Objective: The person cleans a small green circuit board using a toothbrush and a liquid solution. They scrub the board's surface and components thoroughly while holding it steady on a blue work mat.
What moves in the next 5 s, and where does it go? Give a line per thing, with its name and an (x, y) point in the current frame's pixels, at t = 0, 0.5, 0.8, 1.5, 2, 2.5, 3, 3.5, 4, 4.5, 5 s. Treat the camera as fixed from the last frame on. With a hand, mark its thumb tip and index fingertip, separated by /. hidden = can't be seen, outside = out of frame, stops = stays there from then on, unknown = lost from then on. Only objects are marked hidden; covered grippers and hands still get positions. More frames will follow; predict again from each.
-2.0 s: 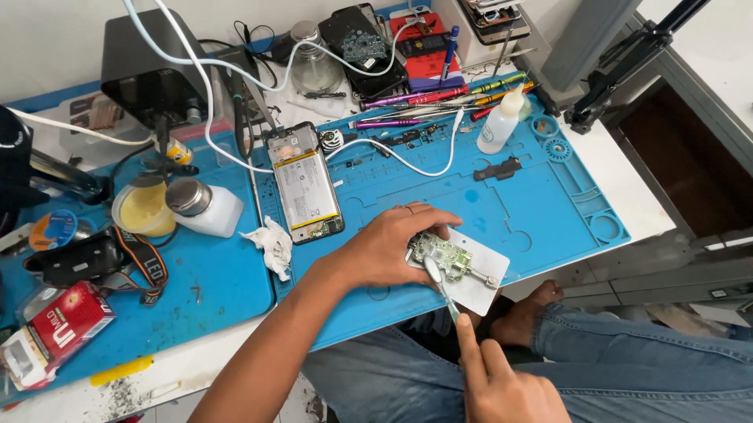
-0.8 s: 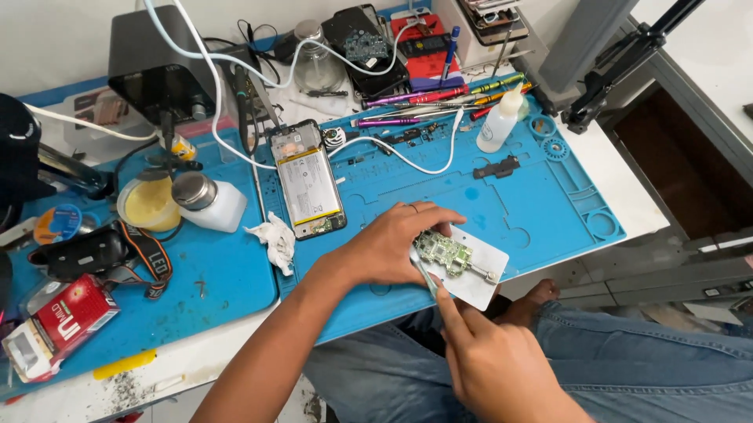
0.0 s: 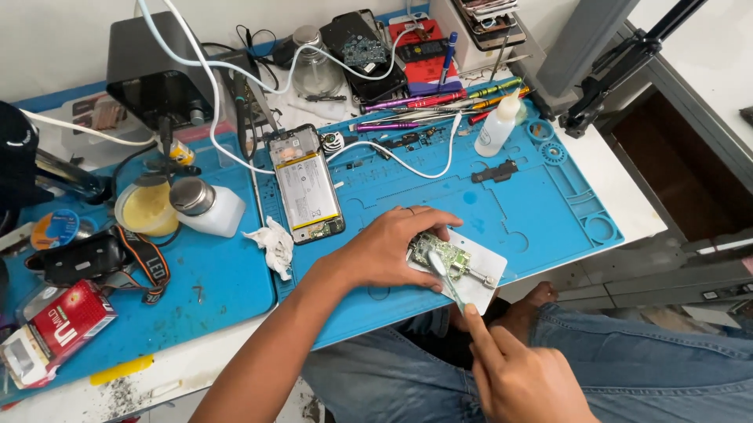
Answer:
toothbrush: (454, 293) (448, 277) (458, 298) (460, 301) (451, 277) (454, 267) (456, 267) (452, 275) (458, 284) (460, 283) (467, 308)
right hand: (471, 354)/(466, 303) (468, 336)/(460, 288) (477, 356)/(471, 301) (477, 355)/(472, 304) (470, 333)/(464, 287) (468, 324)/(466, 278) (468, 333)/(466, 282) (463, 331)/(465, 283) (473, 341)/(471, 288) (477, 347)/(474, 297) (491, 359)/(480, 311)

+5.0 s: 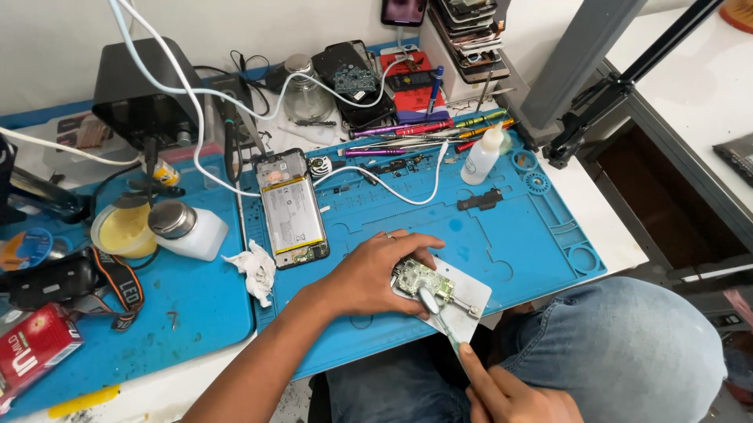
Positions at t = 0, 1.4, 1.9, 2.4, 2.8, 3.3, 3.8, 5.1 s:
toothbrush: (451, 335) (461, 329) (438, 302) (446, 307) (461, 322) (462, 332) (438, 297) (436, 302)
right hand: (475, 388)/(463, 338) (483, 388)/(473, 335) (457, 367)/(453, 314) (468, 371)/(462, 319) (481, 386)/(473, 331) (477, 388)/(472, 334) (456, 360)/(452, 308) (457, 366)/(449, 315)

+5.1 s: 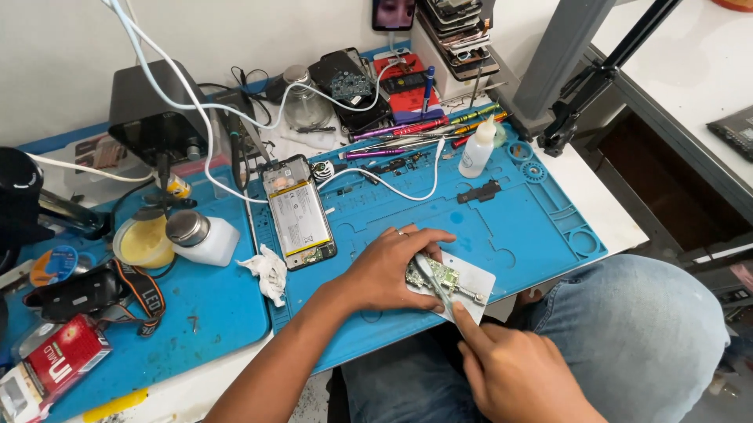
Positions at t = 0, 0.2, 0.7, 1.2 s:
toothbrush: (444, 295) (446, 300) (430, 295) (445, 315)
right hand: (467, 355)/(458, 307) (464, 357)/(455, 306) (448, 345)/(437, 298) (473, 368)/(458, 320)

